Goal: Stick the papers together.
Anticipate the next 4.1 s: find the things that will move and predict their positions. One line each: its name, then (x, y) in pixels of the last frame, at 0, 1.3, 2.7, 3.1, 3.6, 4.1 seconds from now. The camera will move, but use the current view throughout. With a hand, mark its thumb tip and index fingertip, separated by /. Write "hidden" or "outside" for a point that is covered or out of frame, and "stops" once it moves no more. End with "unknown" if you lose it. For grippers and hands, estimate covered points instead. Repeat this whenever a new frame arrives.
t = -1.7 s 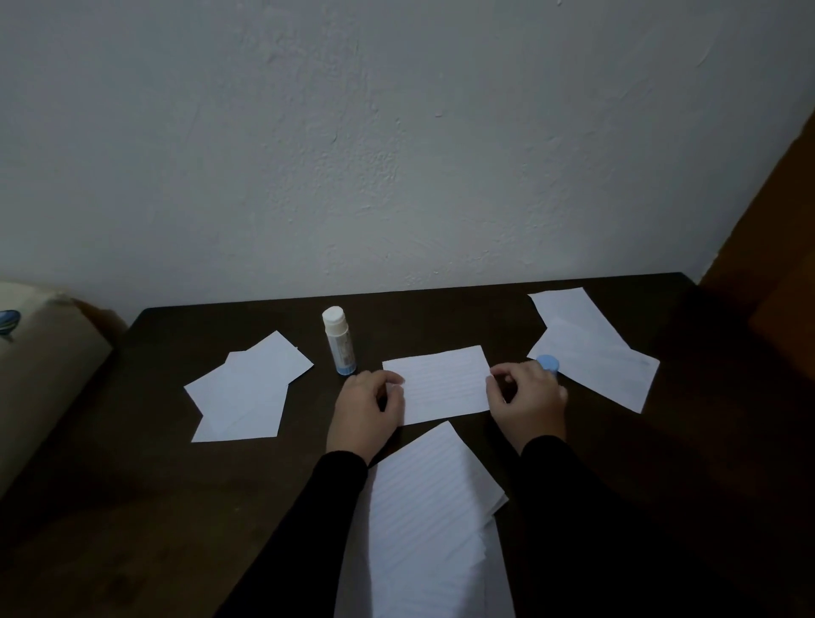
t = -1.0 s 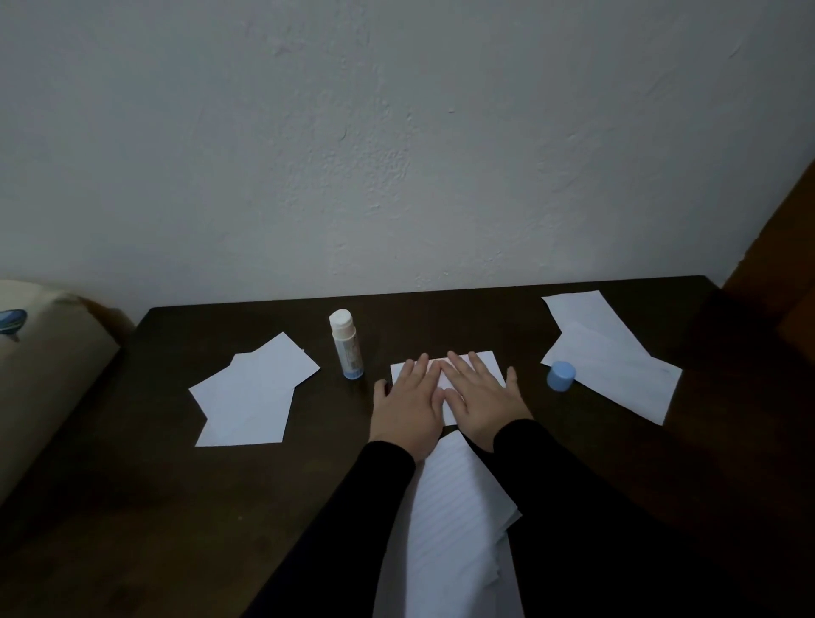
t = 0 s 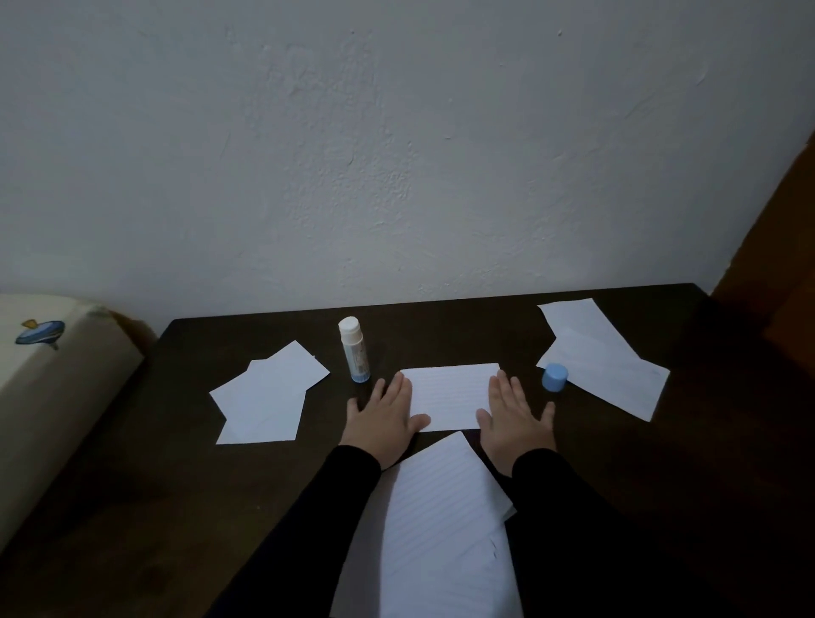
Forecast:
white and blue glue stick: (354, 350) (288, 409) (280, 417) (288, 416) (290, 418) (349, 378)
white lined paper sheet: (450, 396) (456, 387) (432, 475) stops
white paper sheet: (273, 380) (273, 380) (275, 392) (312, 382) (394, 388) (409, 382)
left hand: (426, 409)/(409, 374) (303, 429)/(287, 431) (310, 436)/(274, 424) (310, 431)/(276, 418) (306, 431)/(286, 427) (367, 398)/(355, 382)
right hand: (480, 403)/(494, 371) (471, 393)/(471, 360) (334, 412)/(334, 391) (351, 414)/(358, 382) (418, 415)/(424, 388) (457, 397)/(453, 365)

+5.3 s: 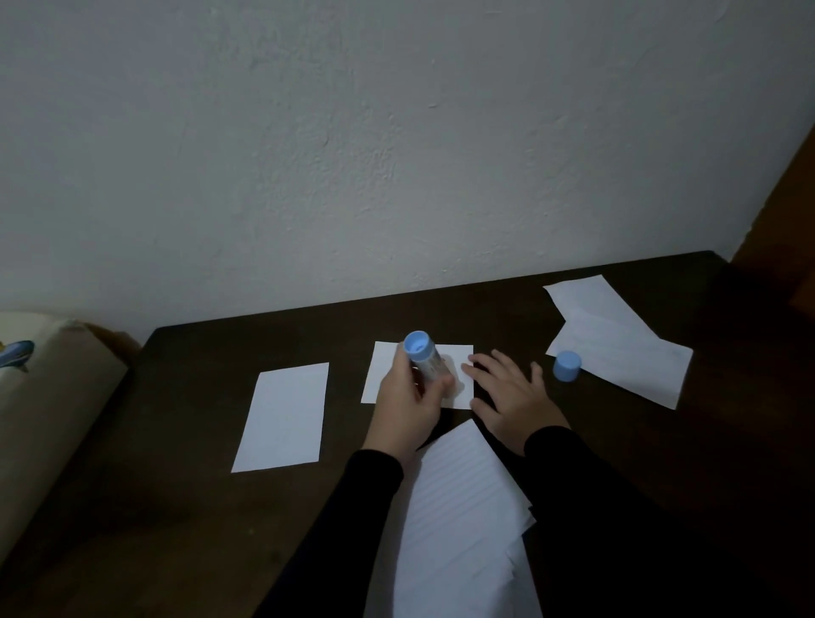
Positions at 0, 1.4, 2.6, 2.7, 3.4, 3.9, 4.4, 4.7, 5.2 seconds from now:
white and blue glue stick: (428, 361) (310, 379) (426, 326) (408, 324) (335, 369) (355, 366) (426, 384) (424, 377) (374, 360)
white paper sheet: (416, 373) (420, 373) (435, 383) (431, 383) (446, 355) (452, 356) (446, 360) stops
left hand: (450, 373)/(434, 343) (324, 366)/(297, 366) (430, 349)/(420, 308) (416, 352)/(403, 312) (362, 360)/(315, 356) (385, 363)/(342, 351) (446, 403)/(418, 361) (439, 396)/(418, 353) (392, 370)/(358, 343)
right hand: (472, 392)/(461, 358) (472, 392)/(461, 360) (465, 395)/(464, 369) (465, 394)/(464, 369) (473, 384)/(474, 360) (477, 385)/(461, 374) (456, 407)/(451, 382) (455, 408)/(449, 384) (456, 401)/(453, 385)

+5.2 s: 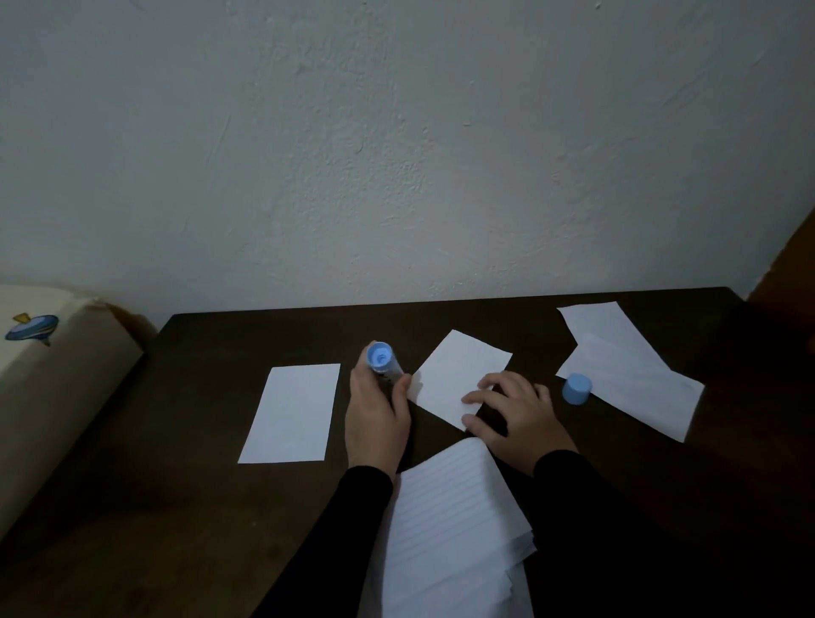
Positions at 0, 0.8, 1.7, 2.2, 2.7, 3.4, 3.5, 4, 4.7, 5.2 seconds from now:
white and blue glue stick: (387, 366) (384, 367) (394, 367) (402, 370) (420, 379) (444, 391) (444, 390) (406, 371) (359, 365) (367, 365)
white paper sheet: (460, 377) (448, 373) (439, 387) (436, 396) (455, 381) (445, 378) (448, 378) (447, 382) (447, 383) (461, 380)
left hand: (403, 377)/(372, 347) (408, 377)/(371, 351) (418, 378)/(378, 350) (427, 385)/(387, 353) (440, 396)/(407, 355) (463, 417)/(442, 372) (461, 413)/(443, 371) (420, 385)/(385, 335) (370, 365)/(362, 369) (381, 365)/(344, 355)
right hand: (464, 414)/(462, 397) (480, 405)/(480, 383) (464, 421)/(479, 399) (464, 422)/(475, 416) (465, 418)/(481, 412) (470, 420)/(465, 409) (469, 419)/(464, 409) (467, 419)/(463, 407) (472, 419)/(468, 404) (469, 422)/(476, 398)

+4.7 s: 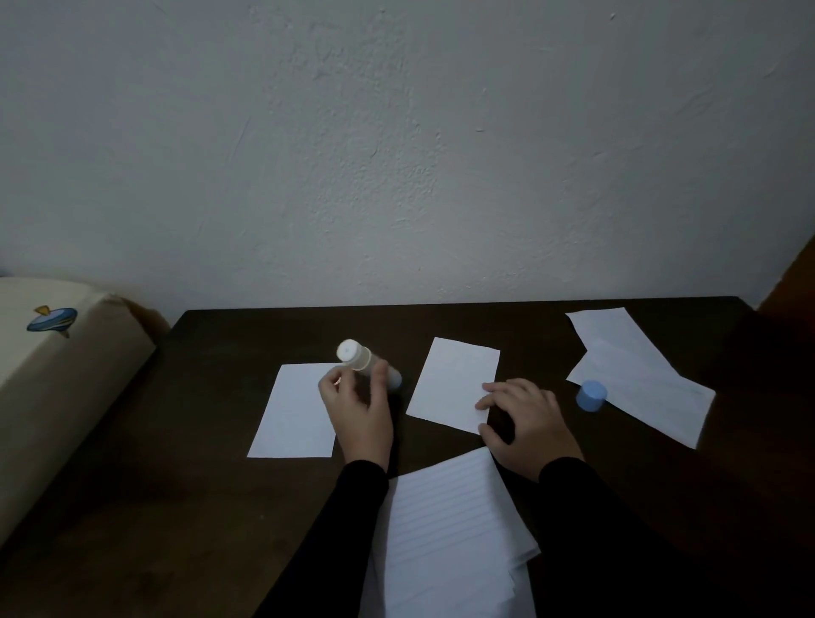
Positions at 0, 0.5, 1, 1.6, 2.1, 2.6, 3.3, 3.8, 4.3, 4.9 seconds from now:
white paper sheet: (455, 385) (468, 382) (476, 393) (483, 397) (481, 396) (473, 418) hidden hidden hidden hidden
white paper sheet: (643, 394) (643, 394) (643, 394) (632, 381) (621, 370) (480, 368) (473, 377) (472, 391) (473, 394) (468, 388)
left hand: (379, 364)/(370, 368) (390, 365)/(354, 354) (463, 413)/(444, 378) (453, 412)/(442, 378) (447, 410)/(443, 379) (439, 386)/(419, 356) (430, 400)/(441, 383) (433, 406)/(441, 393) (434, 408)/(444, 397) (465, 394)/(456, 363)
right hand: (478, 421)/(475, 406) (475, 424)/(482, 400) (487, 413)/(491, 398) (645, 393)/(678, 373) (647, 390)/(679, 362) (510, 375)/(505, 341) (520, 375)/(524, 361) (518, 385)/(521, 373) (516, 389)/(524, 367) (472, 390)/(461, 363)

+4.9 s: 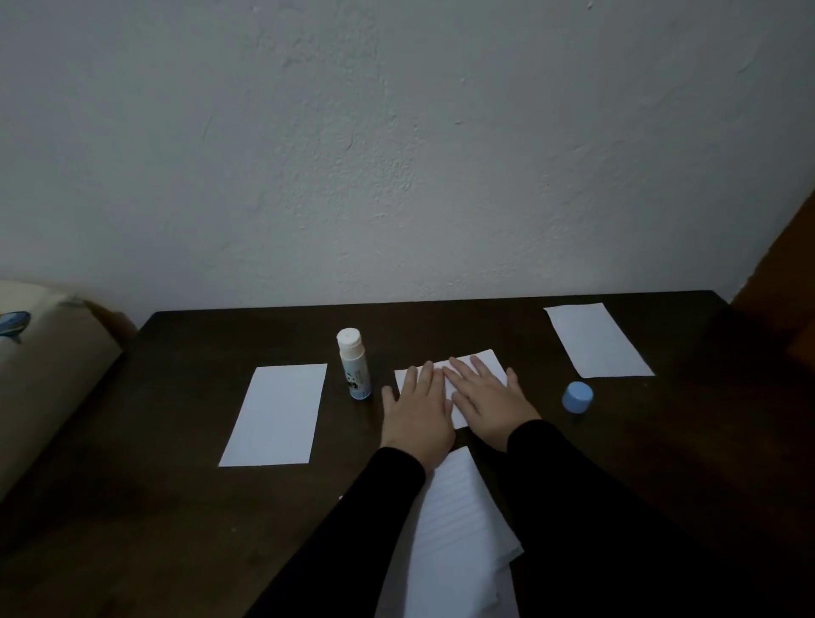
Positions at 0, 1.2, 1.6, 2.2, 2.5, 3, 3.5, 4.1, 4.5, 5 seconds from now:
white and blue glue stick: (355, 364) (355, 364) (355, 364) (253, 418) (246, 427) (251, 429) (254, 430) (314, 448) (313, 452) (292, 437)
white paper sheet: (450, 387) (456, 390) (448, 391) (451, 391) (446, 389) (408, 423) (428, 485) (428, 496) stops
white paper sheet: (278, 414) (278, 414) (278, 414) (278, 414) (278, 414) (278, 414) (278, 414) (309, 403) (406, 400) (428, 404)
left hand: (447, 394)/(437, 362) (426, 425)/(414, 389) (362, 395)/(333, 373) (290, 432)/(258, 435) (291, 440)/(251, 439) (293, 446)/(259, 440) (293, 448)/(259, 438) (352, 489)/(306, 453) (351, 492)/(309, 453) (308, 456)/(297, 443)
right hand: (454, 389)/(442, 361) (474, 414)/(503, 379) (454, 392)/(477, 360) (449, 418)/(476, 354) (452, 417)/(473, 354) (428, 458)/(423, 400) (438, 501)/(441, 428) (348, 429)/(348, 392) (426, 430)/(432, 397) (481, 426)/(471, 403)

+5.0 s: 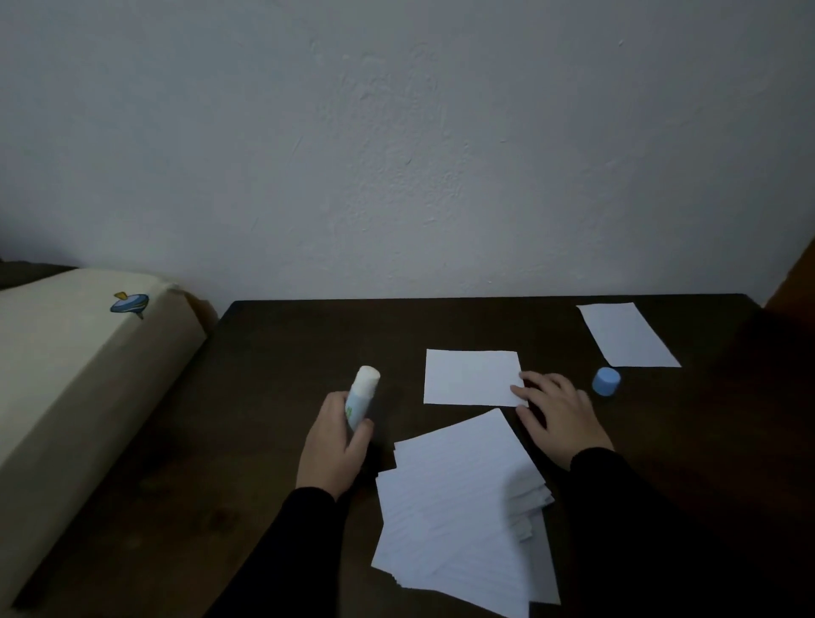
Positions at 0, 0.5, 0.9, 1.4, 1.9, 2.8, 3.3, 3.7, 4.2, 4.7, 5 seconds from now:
white and blue glue stick: (359, 399) (461, 344) (482, 359) (507, 361) (508, 364) (402, 357) (532, 332) (481, 317) (414, 329) (498, 350) (529, 364)
white paper sheet: (472, 377) (491, 378) (502, 373) (494, 367) (494, 367) (502, 367) (495, 361) (515, 368) (514, 353) (527, 355) (527, 350)
left hand: (371, 416)/(362, 405) (475, 358)/(458, 337) (472, 350)/(480, 350) (525, 381)/(513, 355) (516, 381)/(504, 348) (423, 348)/(381, 353) (541, 348)/(533, 321) (490, 335)/(482, 315) (437, 327)/(398, 317) (524, 366)/(503, 341) (546, 377)/(536, 359)
right hand: (518, 402)/(509, 384) (517, 402)/(514, 381) (531, 399)/(522, 386) (530, 406)/(523, 386) (534, 407)/(527, 388) (534, 406)/(529, 368) (524, 396)/(530, 362) (527, 402)/(526, 369) (513, 400)/(527, 375) (537, 395)/(532, 368) (540, 395)/(531, 380)

